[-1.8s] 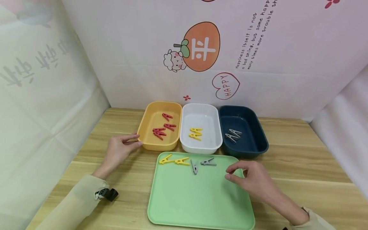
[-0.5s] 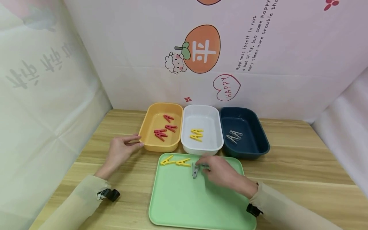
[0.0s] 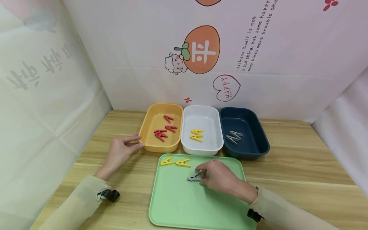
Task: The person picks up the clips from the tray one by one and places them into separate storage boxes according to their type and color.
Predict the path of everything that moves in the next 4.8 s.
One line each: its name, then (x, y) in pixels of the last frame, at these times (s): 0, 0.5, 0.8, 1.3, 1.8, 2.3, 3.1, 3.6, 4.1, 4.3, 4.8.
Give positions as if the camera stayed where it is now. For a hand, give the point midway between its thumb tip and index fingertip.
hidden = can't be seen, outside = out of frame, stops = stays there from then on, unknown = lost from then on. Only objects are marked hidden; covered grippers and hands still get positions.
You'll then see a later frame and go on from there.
gray clothespin: (194, 178) (201, 179) (203, 180) (208, 181) (209, 181) (211, 182) (214, 181) (217, 172) (225, 154) (229, 147) (239, 131)
right hand: (201, 178) (209, 182) (212, 183) (217, 181) (219, 182) (221, 182) (224, 180) (227, 171) (236, 155) (240, 147) (249, 132)

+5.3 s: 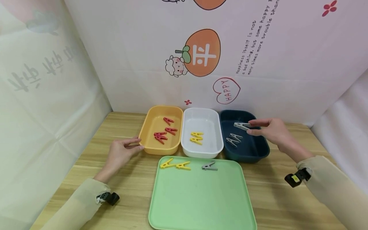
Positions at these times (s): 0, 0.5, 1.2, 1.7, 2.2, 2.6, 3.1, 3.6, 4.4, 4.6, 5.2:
gray clothespin: (241, 126) (240, 125) (238, 125) (237, 132) stops
right hand: (251, 127) (250, 126) (247, 126) (247, 127) (242, 140) (238, 159) (234, 176) (226, 181) (218, 174) stops

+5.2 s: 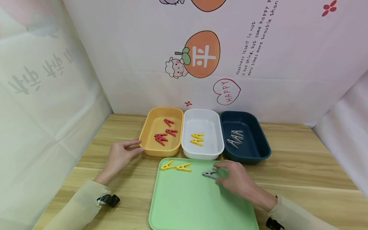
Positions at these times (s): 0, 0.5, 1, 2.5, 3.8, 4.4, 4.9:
gray clothespin: (209, 174) (212, 177) (214, 179) (223, 173) (248, 135) (251, 137) (251, 138)
right hand: (218, 175) (221, 179) (223, 181) (233, 174) (258, 136) (260, 138) (260, 140)

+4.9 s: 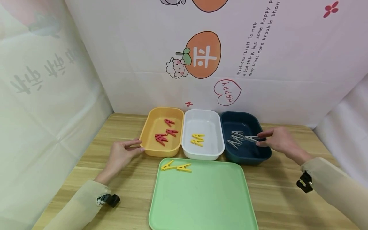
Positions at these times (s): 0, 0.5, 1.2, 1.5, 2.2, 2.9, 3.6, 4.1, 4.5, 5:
gray clothespin: (252, 139) (250, 139) (249, 145) stops
yellow clothespin: (184, 168) (184, 168) (184, 168) (184, 168) (184, 168) (184, 168) (184, 168) (183, 171) (189, 173) (192, 175)
right hand: (260, 141) (258, 140) (256, 149) (251, 158) (235, 173) (215, 176) (195, 171) (191, 173) (198, 174) (200, 177)

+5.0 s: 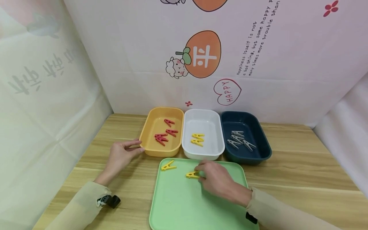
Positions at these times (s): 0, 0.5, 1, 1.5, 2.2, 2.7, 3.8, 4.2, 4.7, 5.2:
yellow clothespin: (193, 175) (201, 179) (209, 183) (210, 183) (212, 184) (213, 176) (215, 140) (213, 131) (207, 128) (202, 127)
right hand: (200, 177) (210, 181) (218, 185) (219, 185) (221, 184) (222, 177) (225, 141) (222, 132) (216, 128) (210, 126)

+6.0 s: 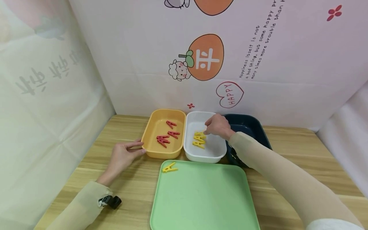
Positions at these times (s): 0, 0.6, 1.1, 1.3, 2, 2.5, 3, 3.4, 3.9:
yellow clothespin: (169, 169) (169, 169) (169, 169) (169, 169) (169, 169) (169, 169) (169, 169) (171, 174) (185, 181)
right hand: (208, 129) (211, 135) (215, 155) (216, 164) (205, 181) (184, 175) (177, 172) (180, 176) (193, 183)

